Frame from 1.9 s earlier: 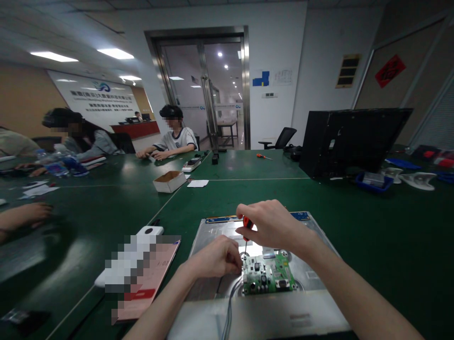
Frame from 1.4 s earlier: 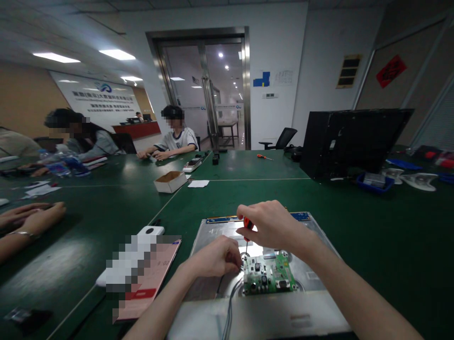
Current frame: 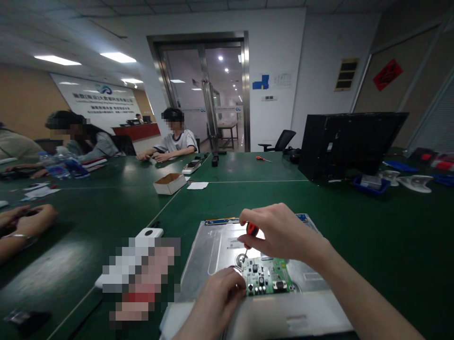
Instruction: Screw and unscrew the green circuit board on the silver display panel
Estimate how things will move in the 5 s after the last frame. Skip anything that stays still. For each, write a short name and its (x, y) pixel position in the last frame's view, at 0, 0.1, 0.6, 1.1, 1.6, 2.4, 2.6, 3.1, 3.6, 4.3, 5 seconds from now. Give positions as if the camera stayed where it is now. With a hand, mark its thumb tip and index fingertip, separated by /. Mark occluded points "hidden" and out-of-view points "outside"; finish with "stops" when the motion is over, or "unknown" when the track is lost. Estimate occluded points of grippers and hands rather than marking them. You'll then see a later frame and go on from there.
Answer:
orange and black screwdriver: (250, 236) (251, 239) (248, 245) (249, 249) (247, 255) (244, 262) (244, 265) (244, 265) (245, 265) (244, 270) (247, 266)
right hand: (241, 239)/(246, 231) (243, 244)/(246, 235) (240, 250)/(242, 240) (242, 258)/(238, 245) (241, 265)/(237, 255) (239, 274)/(241, 265) (240, 279)/(237, 265) (238, 277)/(241, 264) (245, 272)/(240, 265) (248, 271)/(243, 264) (246, 273)/(243, 264)

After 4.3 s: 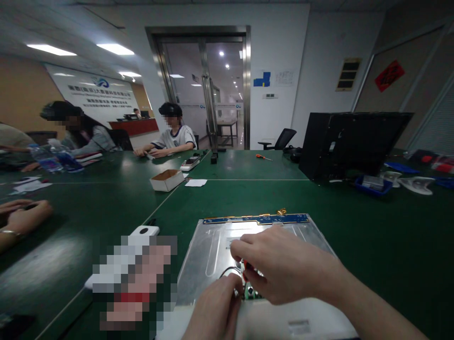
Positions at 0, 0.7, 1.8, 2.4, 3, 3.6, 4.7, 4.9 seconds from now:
orange and black screwdriver: (245, 275) (248, 270) (248, 268) stops

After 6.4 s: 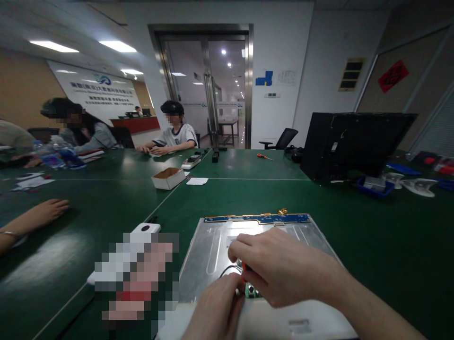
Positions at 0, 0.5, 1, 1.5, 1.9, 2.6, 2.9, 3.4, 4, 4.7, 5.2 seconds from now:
right hand: (249, 278)/(239, 268) (249, 278)/(237, 263) (250, 284)/(239, 267) (254, 281)/(244, 265) (246, 275)/(248, 259) (251, 278)/(244, 269) (239, 277)/(245, 263) (240, 275)/(244, 266) (241, 270)/(243, 259) (241, 285)/(245, 269) (243, 284)/(241, 268)

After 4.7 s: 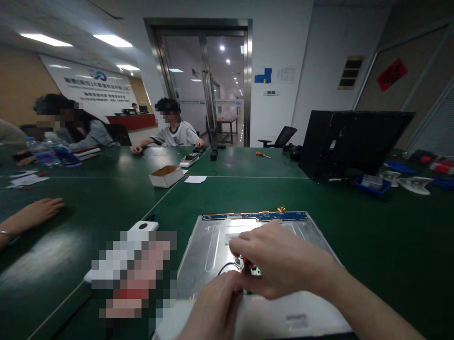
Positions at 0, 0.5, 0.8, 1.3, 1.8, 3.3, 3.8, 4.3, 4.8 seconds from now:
right hand: (238, 281)/(243, 266) (241, 281)/(239, 265) (240, 276)/(238, 266) (250, 283)/(234, 269) (236, 277)/(244, 269) (249, 282)/(236, 273) (237, 277)/(249, 273) (247, 282)/(242, 269) (245, 276)/(242, 265)

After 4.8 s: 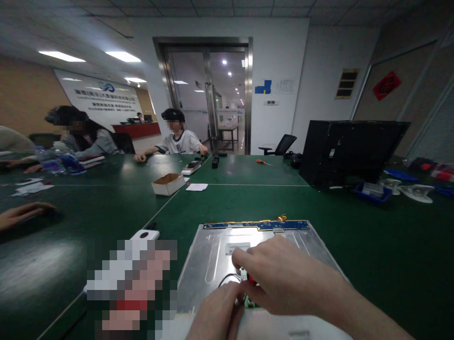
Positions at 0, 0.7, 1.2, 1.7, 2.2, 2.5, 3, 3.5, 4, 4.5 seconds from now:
orange and black screwdriver: (251, 280) (251, 282) (270, 298) (282, 300) (295, 303) (254, 276) (249, 274) (248, 274) (248, 275) (246, 283)
right hand: (247, 287)/(244, 276) (237, 289)/(247, 281) (273, 313)/(258, 301) unknown

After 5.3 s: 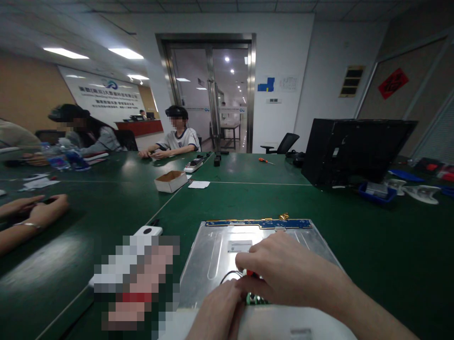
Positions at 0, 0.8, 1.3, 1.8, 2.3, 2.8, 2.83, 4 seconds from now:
right hand: (243, 286)/(250, 280) (250, 283)/(247, 275) (242, 289)/(251, 279) (247, 296)/(248, 280) (255, 288)/(245, 276) (244, 286)/(249, 275) (245, 286)/(249, 274) (247, 282)/(245, 273)

